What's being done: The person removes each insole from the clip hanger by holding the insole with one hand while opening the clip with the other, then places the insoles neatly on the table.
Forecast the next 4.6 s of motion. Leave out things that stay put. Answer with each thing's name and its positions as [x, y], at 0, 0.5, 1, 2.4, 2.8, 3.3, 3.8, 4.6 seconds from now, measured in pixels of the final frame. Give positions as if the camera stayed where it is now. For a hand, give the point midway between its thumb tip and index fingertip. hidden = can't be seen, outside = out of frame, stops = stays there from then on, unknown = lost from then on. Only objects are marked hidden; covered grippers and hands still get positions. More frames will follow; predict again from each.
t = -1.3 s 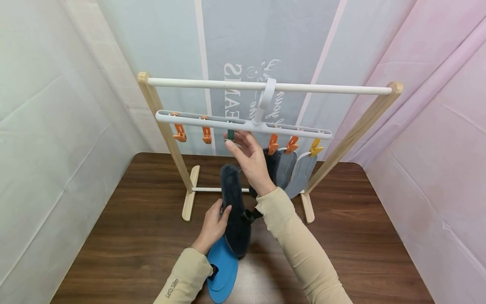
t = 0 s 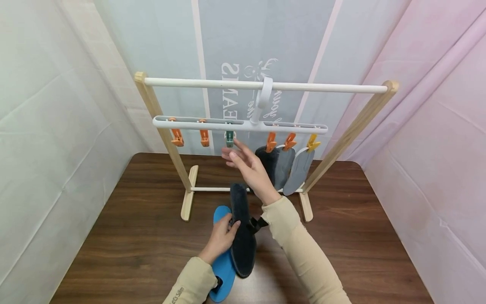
dark fleece insole: [242, 230] [247, 237] [252, 243] [259, 246] stops
left hand: [242, 224] [246, 232] [251, 233] [255, 235] [254, 232] [254, 231] [256, 228] [254, 199]
right hand: [235, 146] [242, 151] [250, 155] [281, 155] [284, 154] [288, 154] stops

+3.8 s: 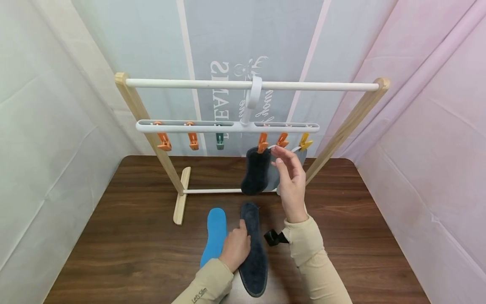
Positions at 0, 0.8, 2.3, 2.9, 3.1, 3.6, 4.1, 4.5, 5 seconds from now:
dark fleece insole: [256, 171] [256, 171] [258, 176] [256, 183] [255, 186] [255, 187] [256, 188] [258, 191] [258, 200]
left hand: [250, 230] [247, 200] [252, 190] [253, 194] [253, 195] [254, 198] [254, 198] [253, 202] [252, 207]
right hand: [281, 153] [282, 152] [276, 151] [267, 145] [265, 143] [265, 141] stops

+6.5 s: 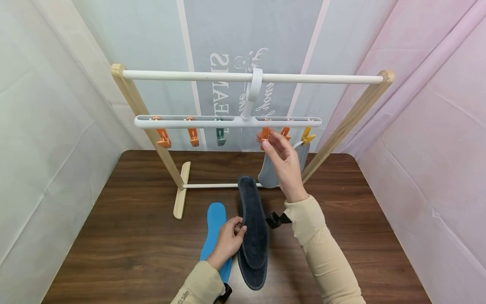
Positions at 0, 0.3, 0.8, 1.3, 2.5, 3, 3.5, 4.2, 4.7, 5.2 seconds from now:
dark fleece insole: [254, 222] [254, 229] [254, 237] [253, 239] stops
gray insole: [267, 174] [267, 174] [267, 174] [267, 174] [267, 174] [267, 174] [267, 174] [267, 174] [287, 164] [288, 170]
left hand: [249, 226] [251, 232] [250, 238] [248, 238] [256, 231] [256, 210] [261, 200] [265, 180] [271, 178] [269, 185]
right hand: [268, 136] [269, 138] [270, 140] [271, 141] [273, 151] [278, 152] [292, 153] [298, 153] stops

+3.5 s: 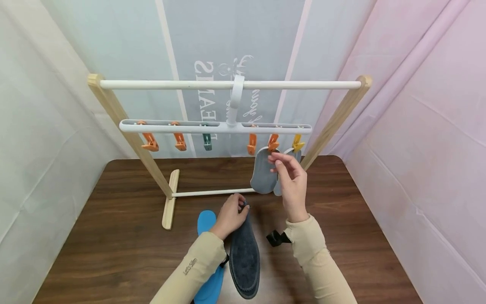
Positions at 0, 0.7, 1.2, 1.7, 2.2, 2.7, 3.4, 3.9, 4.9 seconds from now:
gray insole: [264, 172] [264, 172] [264, 171] [265, 177] [265, 186] [265, 191] [266, 193] [268, 194] [267, 206]
left hand: [250, 205] [254, 185] [259, 183] [258, 189] [257, 197] [256, 202] [257, 204] [258, 206] [260, 219]
right hand: [278, 158] [284, 157] [285, 158] [287, 157] [288, 149] [280, 145] [274, 145] [277, 143] [279, 141]

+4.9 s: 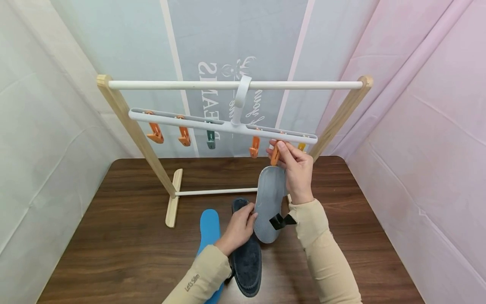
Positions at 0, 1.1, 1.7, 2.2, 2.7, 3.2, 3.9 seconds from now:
gray insole: [270, 204] [280, 238] [279, 241] [280, 243] stops
left hand: [262, 218] [274, 246] [275, 249] [274, 243] [273, 241] [271, 239] [279, 217]
right hand: [281, 141] [284, 143] [281, 144] [282, 146] [283, 147] [282, 149] [281, 157]

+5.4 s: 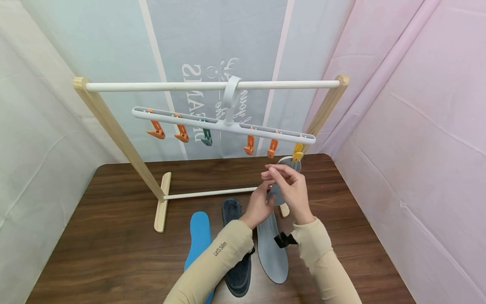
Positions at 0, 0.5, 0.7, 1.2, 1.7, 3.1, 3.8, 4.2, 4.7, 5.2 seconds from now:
gray insole: [282, 186] [283, 188] [284, 188] [284, 187] [282, 188] [282, 188] [282, 192] [281, 196] [279, 200] [277, 200]
left hand: [279, 190] [279, 196] [278, 198] [276, 200] [276, 201] [277, 201] [276, 206] [274, 210] [274, 213] [273, 216]
right hand: [273, 169] [288, 167] [294, 166] [304, 167] [304, 158] [299, 152] [301, 150] stops

